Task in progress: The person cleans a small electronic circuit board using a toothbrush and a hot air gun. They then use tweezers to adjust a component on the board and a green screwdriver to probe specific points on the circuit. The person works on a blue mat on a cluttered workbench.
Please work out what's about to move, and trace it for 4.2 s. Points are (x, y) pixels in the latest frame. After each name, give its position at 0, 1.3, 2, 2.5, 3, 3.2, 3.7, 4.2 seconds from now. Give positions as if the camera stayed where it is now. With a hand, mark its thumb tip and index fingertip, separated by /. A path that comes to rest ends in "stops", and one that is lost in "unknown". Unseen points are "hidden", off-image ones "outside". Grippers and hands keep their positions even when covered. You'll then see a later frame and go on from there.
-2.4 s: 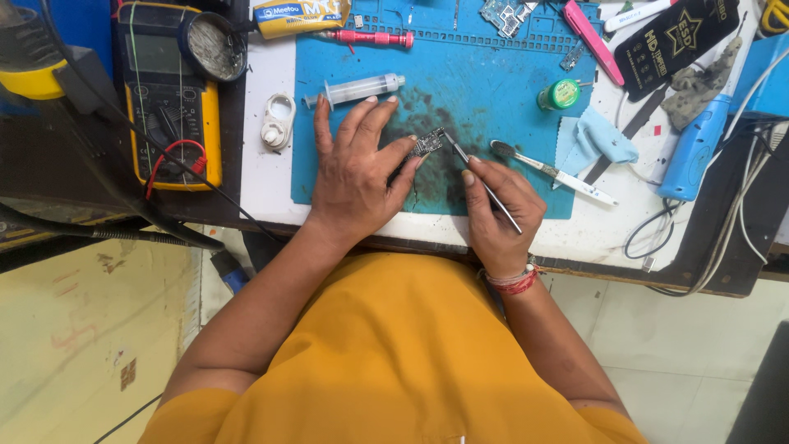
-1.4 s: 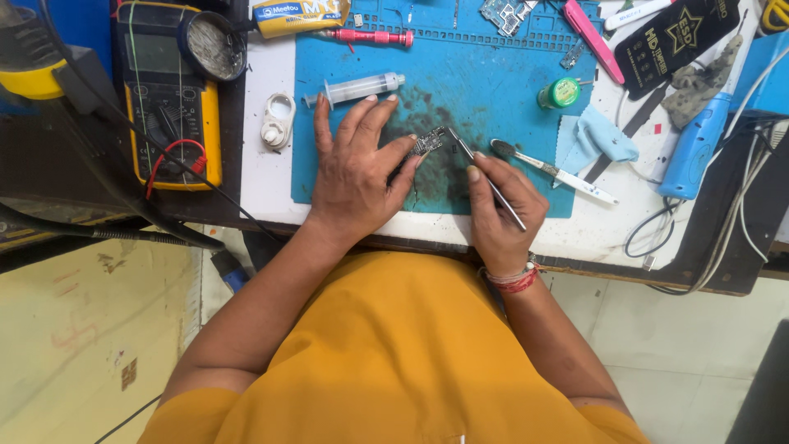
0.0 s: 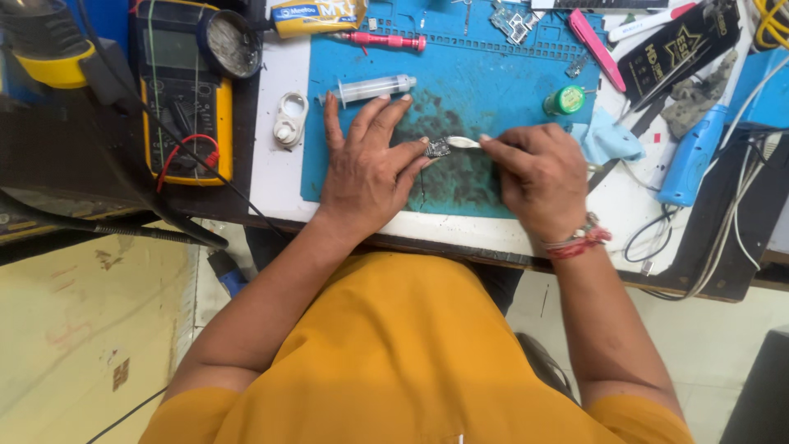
white and grey toothbrush: (496, 147) (540, 129) (557, 136) stops
green corded soldering iron: hidden hidden hidden hidden hidden (613, 182) (521, 184) (521, 192)
left hand: (427, 164)/(426, 148) (425, 163)/(422, 147) (421, 170)/(426, 142) (421, 168)/(421, 132) (423, 168)/(421, 144) (425, 169)/(420, 154) (426, 173)/(422, 158) (427, 174)/(423, 159)
right hand: (499, 161)/(476, 142) (535, 149)/(535, 135) outside unknown

